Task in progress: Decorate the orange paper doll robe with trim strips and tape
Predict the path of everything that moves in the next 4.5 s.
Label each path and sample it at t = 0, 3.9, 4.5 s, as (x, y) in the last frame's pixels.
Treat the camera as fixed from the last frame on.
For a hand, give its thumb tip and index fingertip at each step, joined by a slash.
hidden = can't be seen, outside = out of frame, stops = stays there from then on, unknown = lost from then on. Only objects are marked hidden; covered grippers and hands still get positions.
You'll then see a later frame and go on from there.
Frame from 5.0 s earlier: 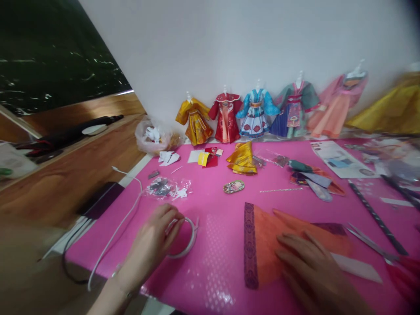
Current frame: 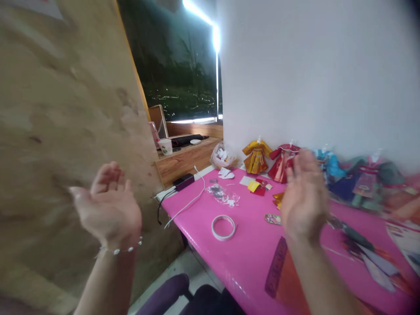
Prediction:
white tape roll: (223, 227) (283, 293) outside
left hand: (68, 188)/(108, 169) (266, 282)/(261, 292) outside
right hand: (308, 174)/(309, 150) outside outside

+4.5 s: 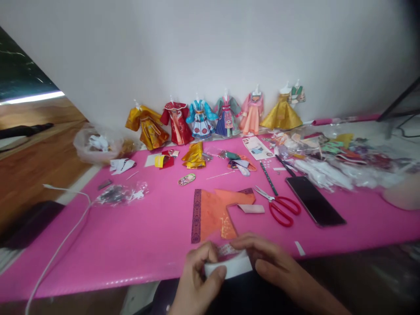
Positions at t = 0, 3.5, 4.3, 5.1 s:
white tape roll: (228, 263) hidden (190, 237) (175, 218)
green pencil with white tip: hidden (287, 273) (276, 222) hidden
black brush pen: (286, 167) (286, 167) (286, 167) (275, 153)
right hand: (252, 261)/(234, 250) (292, 270)/(275, 264) (271, 215)/(263, 212) (272, 161)/(274, 155)

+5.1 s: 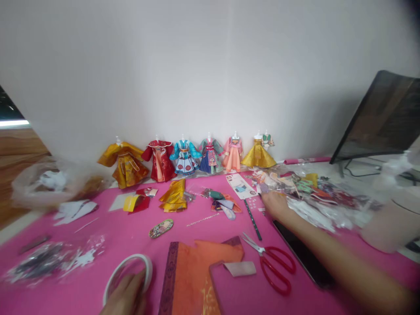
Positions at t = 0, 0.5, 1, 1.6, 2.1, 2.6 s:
white tape roll: (136, 305) (129, 287) stops
black brush pen: (262, 195) (253, 185) (216, 282) (251, 273) (245, 270) (226, 297)
black pen cap: hidden hidden (192, 312) (156, 312) outside outside
right hand: (259, 202)/(260, 196) (256, 190)/(255, 182) (212, 281)/(221, 288) (241, 260)/(252, 282) (237, 261)/(246, 281) (212, 296)/(216, 301)

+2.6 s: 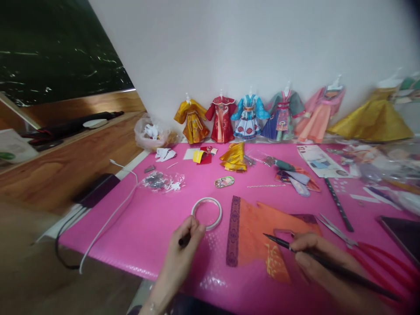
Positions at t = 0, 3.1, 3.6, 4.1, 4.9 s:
white tape roll: (207, 214) (234, 236) (233, 236) (210, 224) (194, 211)
black brush pen: (325, 264) hidden hidden (337, 260) (323, 236)
black pen cap: (185, 239) (235, 286) (231, 285) (203, 265) (199, 234)
left hand: (202, 222)/(195, 240) (245, 260)/(245, 268) (244, 259)/(248, 267) (215, 239)/(221, 243) (200, 226)/(202, 224)

